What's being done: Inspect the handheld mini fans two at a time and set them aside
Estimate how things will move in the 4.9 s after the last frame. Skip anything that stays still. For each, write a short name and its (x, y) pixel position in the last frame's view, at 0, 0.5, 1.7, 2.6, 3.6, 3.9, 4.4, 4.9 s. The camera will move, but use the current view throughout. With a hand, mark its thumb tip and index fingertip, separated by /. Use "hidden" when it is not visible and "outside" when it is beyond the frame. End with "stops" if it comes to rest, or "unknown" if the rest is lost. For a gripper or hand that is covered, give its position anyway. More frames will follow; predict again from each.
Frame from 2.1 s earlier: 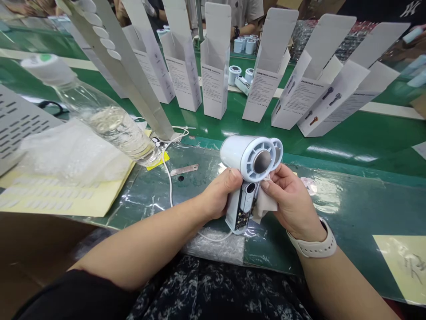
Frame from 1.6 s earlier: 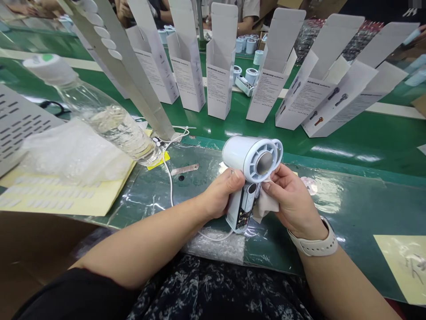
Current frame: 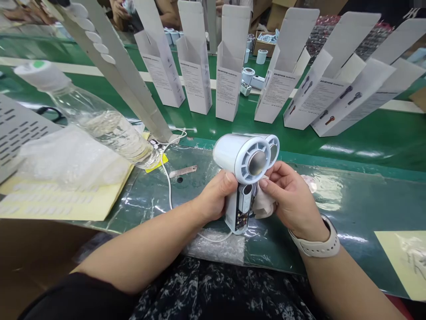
light blue handheld mini fan: (242, 178) (243, 177) (241, 178) (242, 179) (242, 177) (227, 169) (235, 169) (244, 180)
light blue handheld mini fan: (270, 158) (271, 162) (268, 162) (271, 159) (267, 168) (257, 169) (256, 170) (267, 166)
white wiping cloth: (264, 202) (265, 203) (264, 203) (263, 204) (266, 205) (284, 217) (276, 191) (268, 206)
left hand: (226, 173)/(257, 187) (225, 170)/(261, 185) (225, 172)/(250, 193) (230, 175)/(261, 185) (225, 165)/(249, 192) (203, 138)/(236, 184) (220, 143)/(244, 179) (230, 175)/(252, 195)
right hand: (257, 179)/(266, 178) (257, 182)/(268, 181) (257, 181)/(264, 179) (256, 180)/(258, 172) (256, 189)/(265, 180) (288, 186)/(285, 185) (276, 170)/(283, 164) (257, 178)/(264, 168)

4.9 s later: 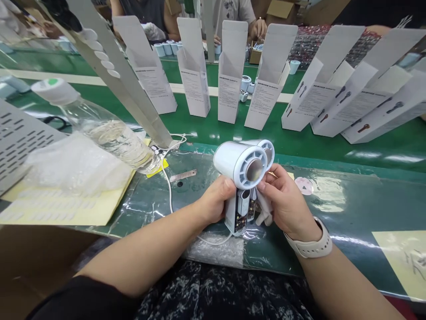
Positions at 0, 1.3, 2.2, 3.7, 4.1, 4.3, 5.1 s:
light blue handheld mini fan: (240, 182) (238, 182) (238, 182) (253, 186) (229, 153) (227, 153) (236, 159)
light blue handheld mini fan: (261, 169) (263, 169) (261, 173) (267, 155) (282, 162) (279, 162) (275, 165)
white wiping cloth: (264, 207) (264, 210) (264, 211) (254, 165) stops
left hand: (225, 177)/(249, 197) (227, 179)/(249, 197) (222, 175)/(248, 196) (250, 206)/(252, 176) (235, 167)/(235, 154) (242, 178)/(239, 155) (248, 184)/(243, 163)
right hand: (254, 180)/(261, 171) (254, 184)/(259, 170) (255, 185)/(259, 171) (251, 189)/(248, 168) (268, 172)/(269, 162) (267, 179)/(268, 168) (264, 184)/(264, 173)

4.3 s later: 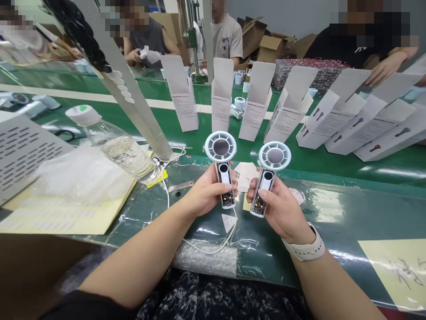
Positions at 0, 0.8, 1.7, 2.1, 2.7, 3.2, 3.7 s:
light blue handheld mini fan: (223, 165) (230, 171) (228, 170) (229, 172) (235, 177) (236, 180) (234, 174)
light blue handheld mini fan: (268, 174) (264, 176) (267, 178) (264, 179) (268, 179) (273, 181) (281, 181)
left hand: (236, 188)/(233, 167) (240, 193)/(237, 174) (236, 184)/(231, 175) (238, 184)/(233, 175) (234, 174)/(230, 176) (245, 199)/(248, 181) (234, 174)/(243, 179)
right hand: (258, 189)/(259, 179) (255, 193)/(255, 184) (259, 185)/(258, 184) (258, 186)/(254, 185) (276, 172)/(256, 177) (280, 177)/(262, 182) (290, 176)/(276, 177)

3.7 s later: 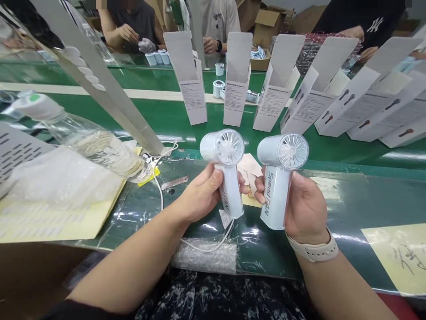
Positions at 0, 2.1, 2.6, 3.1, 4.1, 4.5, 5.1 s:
light blue handheld mini fan: (226, 169) hidden hidden outside (216, 256) (201, 261) (166, 270)
light blue handheld mini fan: (280, 173) hidden hidden hidden outside (390, 210) (345, 225)
left hand: (225, 169)/(237, 173) (166, 314)/(164, 253) unknown

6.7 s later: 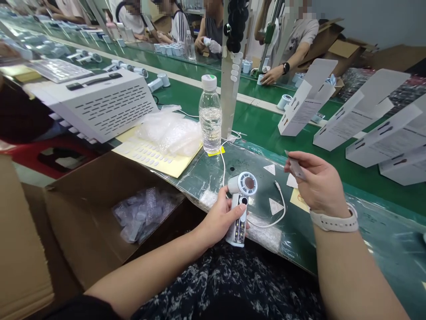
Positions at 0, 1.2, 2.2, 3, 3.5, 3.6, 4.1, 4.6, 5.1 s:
light blue handheld mini fan: (240, 203) (240, 202) (239, 203) (239, 203) (242, 209) (244, 211) (257, 208) (254, 208) (253, 211)
white wiping cloth: (293, 180) (293, 180) (293, 180) (293, 180) (293, 180) (298, 179) (294, 178) (263, 184) (261, 188)
flat metal blade: (296, 168) (266, 187) (264, 183) (276, 167) (231, 160) stops
left hand: (250, 205)/(237, 191) (251, 204)/(235, 190) (248, 205)/(235, 192) (248, 205)/(236, 191) (259, 223)/(245, 199) (260, 222)/(245, 198) (263, 203)/(253, 195) (268, 212)/(251, 190) (269, 212)/(257, 200)
right hand: (287, 163)/(289, 157) (255, 184)/(257, 195) (252, 184)/(252, 190) (270, 166)/(268, 170) (269, 161)/(263, 147) (297, 164)/(290, 161) (299, 172)/(298, 177) (254, 188)/(252, 169) (255, 192)/(248, 175)

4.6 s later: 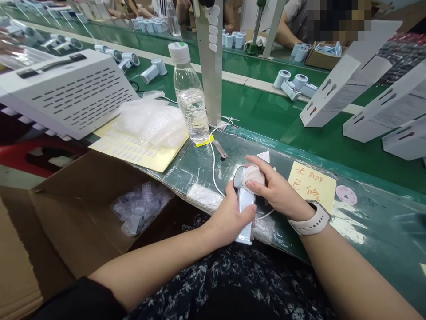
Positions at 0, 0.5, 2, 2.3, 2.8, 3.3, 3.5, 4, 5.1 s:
light blue handheld mini fan: (246, 201) (243, 205) (244, 204) (241, 200) (240, 193) (243, 196) (246, 198) (277, 260) (253, 221)
white wiping cloth: (254, 176) (253, 182) (263, 184) (272, 181) (260, 173) (255, 162) stops
left hand: (259, 205)/(243, 182) (259, 206)/(248, 192) (253, 205)/(246, 187) (239, 197)/(243, 187) (240, 191)/(245, 184) (244, 202)/(248, 188) (251, 214)/(251, 187) (261, 269)/(274, 228) (250, 241)/(256, 214)
right hand: (244, 180)/(243, 159) (245, 184)/(238, 165) (263, 189)/(258, 158) (289, 162)/(287, 158) (273, 168)/(275, 155) (275, 166)/(275, 158) (274, 167)/(271, 162) (272, 167)/(269, 165) (258, 176)/(257, 166)

